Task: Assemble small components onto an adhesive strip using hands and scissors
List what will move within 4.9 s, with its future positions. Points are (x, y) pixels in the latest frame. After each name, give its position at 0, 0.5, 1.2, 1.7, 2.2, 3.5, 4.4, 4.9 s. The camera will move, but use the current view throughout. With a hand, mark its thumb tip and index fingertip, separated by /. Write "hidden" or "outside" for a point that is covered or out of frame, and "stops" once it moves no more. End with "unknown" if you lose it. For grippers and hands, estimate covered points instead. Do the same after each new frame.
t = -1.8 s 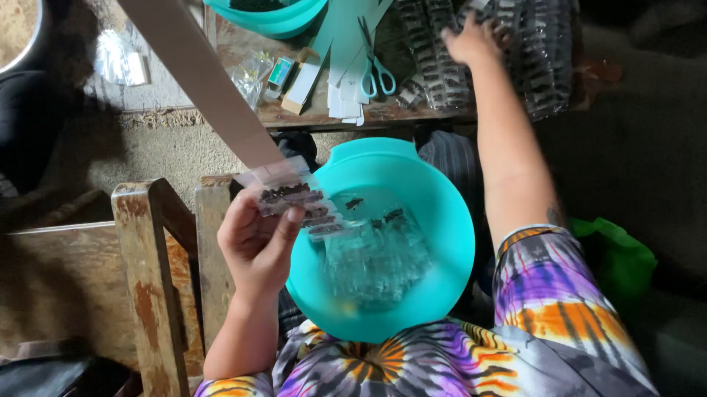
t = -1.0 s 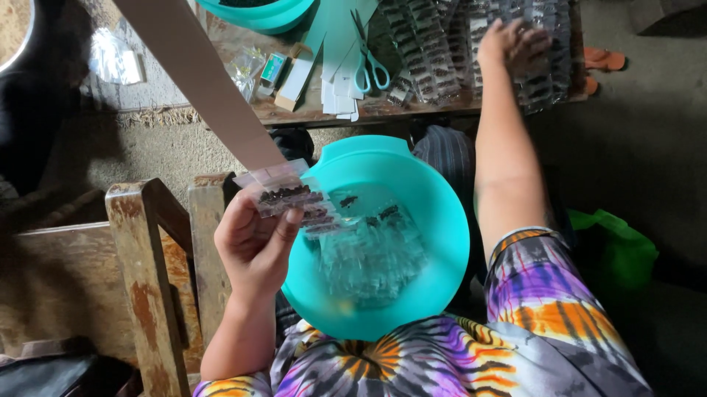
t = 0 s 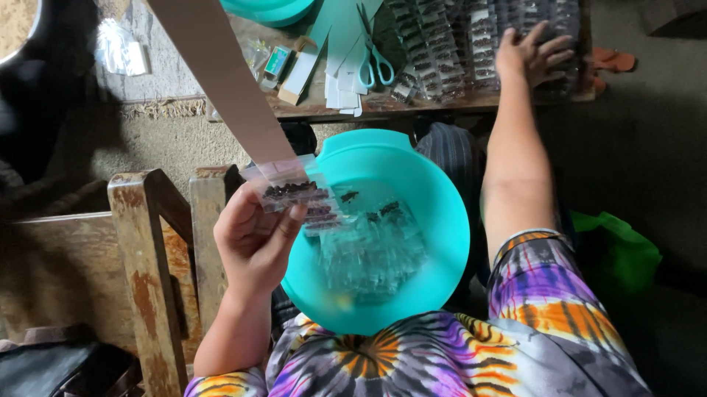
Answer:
cardboard strip with peppercorn packets: (279, 172) (277, 175) (272, 177) (267, 178) (275, 207) (308, 226) (319, 215) (319, 236)
finished strip of peppercorn packets: (442, 50) (442, 50) (441, 17) (444, 21) hidden hidden hidden hidden
left hand: (300, 209)/(285, 183) (295, 213)/(281, 189) (289, 213)/(278, 189) (281, 217)/(266, 198) (280, 232)/(271, 209) (260, 254)/(269, 230) (267, 200)/(265, 191) (260, 177)/(257, 182)
right hand: (512, 30)/(547, 24) (403, 72)/(436, 8) (396, 42)/(415, 9) (404, 42)/(412, 22) (402, 127)/(389, 107) (377, 280)/(373, 247) (383, 280)/(379, 245) (393, 315)/(362, 267)

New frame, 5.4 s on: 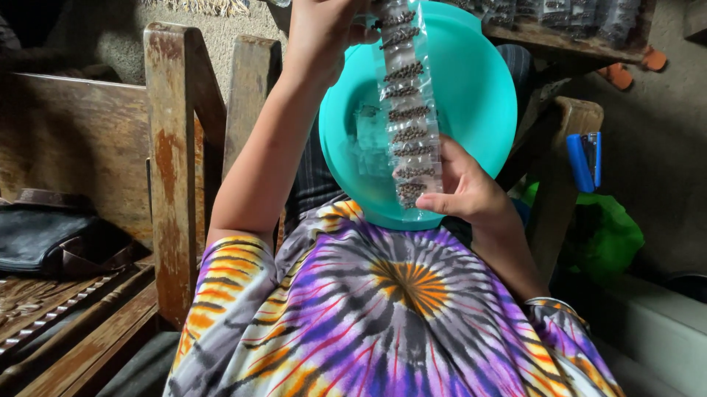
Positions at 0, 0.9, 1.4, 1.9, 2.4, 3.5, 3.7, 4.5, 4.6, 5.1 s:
cardboard strip with peppercorn packets: (404, 77) (445, 85) (477, 72) (467, 68) (495, 81) (467, 88) (420, 123) (331, 122) (327, 109) (330, 64)
left hand: outside (424, 149)/(427, 65) (426, 174)/(449, 102) (441, 143)/(442, 106) (447, 171)/(446, 146) (458, 98)/(446, 19) (446, 86)/(445, 25) (325, 53)/(308, 4) (320, 36)/outside outside
right hand: (417, 203)/(412, 138) (415, 178)/(445, 112) (454, 148)/(456, 132) (437, 162)/(445, 143) (474, 143)/(475, 117) (423, 165)/(443, 132) (413, 202)/(417, 153) (502, 0)/outside outside outside

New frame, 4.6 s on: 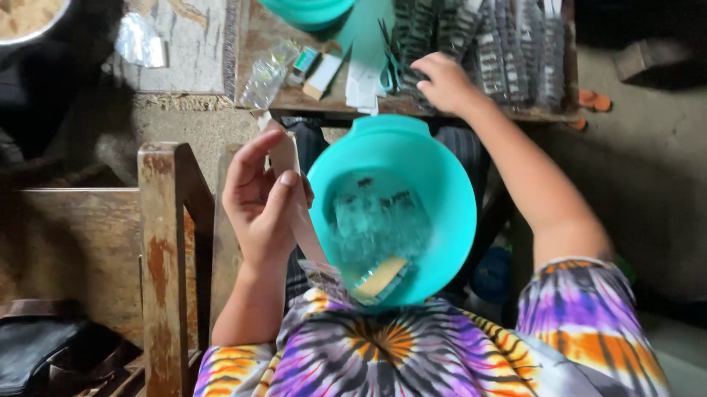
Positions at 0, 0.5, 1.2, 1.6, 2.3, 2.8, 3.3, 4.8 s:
cardboard strip with peppercorn packets: (304, 226) (303, 185) (307, 179) (311, 178) (349, 181) (354, 189) (353, 184) (370, 159)
light blue scissors: (391, 60) (395, 48) (394, 50) (398, 51) (498, 43) (457, 96) (439, 93) (426, 71)
left hand: (291, 172)/(277, 138) (282, 128)/(268, 96) (292, 122)/(280, 88) (299, 122)/(290, 83) (374, 110)/(370, 85) (387, 121)/(379, 89) (386, 112)/(378, 81) (368, 93)/(348, 48)
right hand: (420, 82)/(411, 64) (398, 81)/(394, 68) (404, 78)/(402, 67) (408, 70)/(406, 62) (476, 98)/(476, 62) (480, 143)/(451, 107) (467, 132)/(435, 109) (411, 119)/(412, 88)

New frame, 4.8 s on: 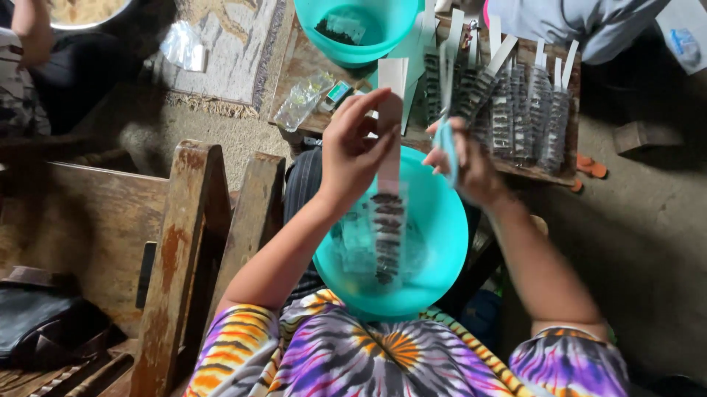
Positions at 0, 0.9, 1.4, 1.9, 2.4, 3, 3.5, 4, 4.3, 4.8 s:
cardboard strip with peppercorn packets: (388, 182) (390, 184) (384, 181) (374, 177) (361, 182) (366, 182) (367, 188) (347, 174) (335, 157) (547, 121)
light blue scissors: (445, 116) (407, 141) (396, 136) (382, 123) (358, 133) (368, 133) (366, 130) (376, 138) (420, 180) (623, 107)
left hand: (395, 126)/(386, 88) (393, 126)/(381, 94) (383, 123)/(375, 93) (369, 119)/(360, 87) (348, 124)/(333, 98) (360, 129)/(340, 97) (359, 134)/(341, 105) (322, 117)/(298, 89) (288, 79)/(250, 49) (331, 107)/(311, 78)
right hand: (425, 154)/(429, 128) (398, 181)/(397, 156) (391, 172)/(383, 157) (374, 151)/(373, 145) (353, 155)/(374, 166) (362, 167)/(365, 154) (356, 157)/(358, 151) (359, 182)/(359, 156) (387, 233)/(385, 190) (558, 139)/(580, 94)

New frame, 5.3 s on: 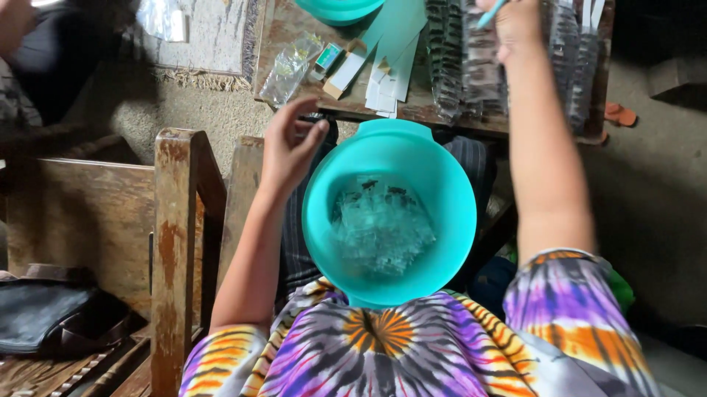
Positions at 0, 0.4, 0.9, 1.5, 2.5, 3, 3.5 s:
cardboard strip with peppercorn packets: (482, 50) (428, 47) (428, 47) (428, 47) (428, 47) (440, 32) (443, 48)
light blue scissors: (495, 9) (498, 31) (544, 117) (586, 204) (556, 142) (552, 126) (550, 121)
bunch of white cardboard strips: (395, 55) (395, 55) (395, 55) (395, 55) (395, 55) (417, 27) (429, 37)
short folded cardboard piece: (345, 72) (345, 72) (365, 56) (378, 42) hidden hidden hidden
left hand: (325, 124)/(318, 100) (356, 159)/(352, 123) (375, 77)/(379, 63) (393, 59)/(386, 57) (378, 61)/(368, 56) (430, 78)/(436, 68) (422, 58)/(390, 8)
right hand: (474, 2)/outside (469, 48)/(485, 41) (503, 142)/(529, 117) (539, 215)/(561, 198) (525, 158)/(541, 146) (520, 133)/(542, 125) (517, 130)/(540, 119)

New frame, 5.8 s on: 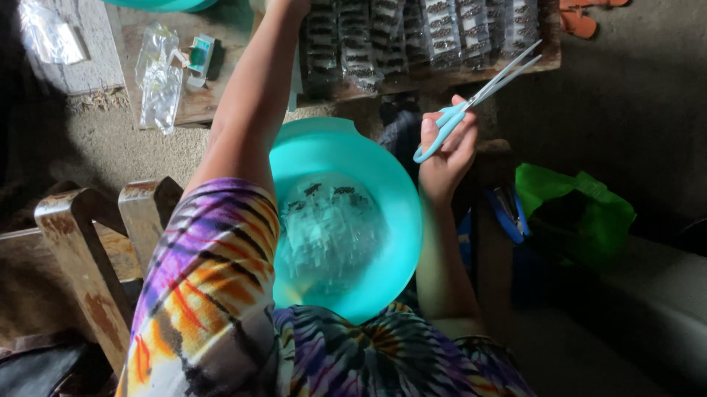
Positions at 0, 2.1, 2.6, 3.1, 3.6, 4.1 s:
cardboard strip with peppercorn packets: (321, 35) (321, 35) outside outside (298, 40) (298, 40)
light blue scissors: (467, 106) (464, 98) (456, 101) (451, 98) (463, 112) (304, 85)
bunch of white cardboard strips: (296, 50) hidden (263, 42) (263, 42) (263, 42) (257, 49)
right hand: (431, 118)/(456, 99) (426, 116)/(451, 99) (420, 120)/(446, 100) (417, 119)/(440, 98) (426, 130)/(452, 117) (303, 100)/(321, 99)

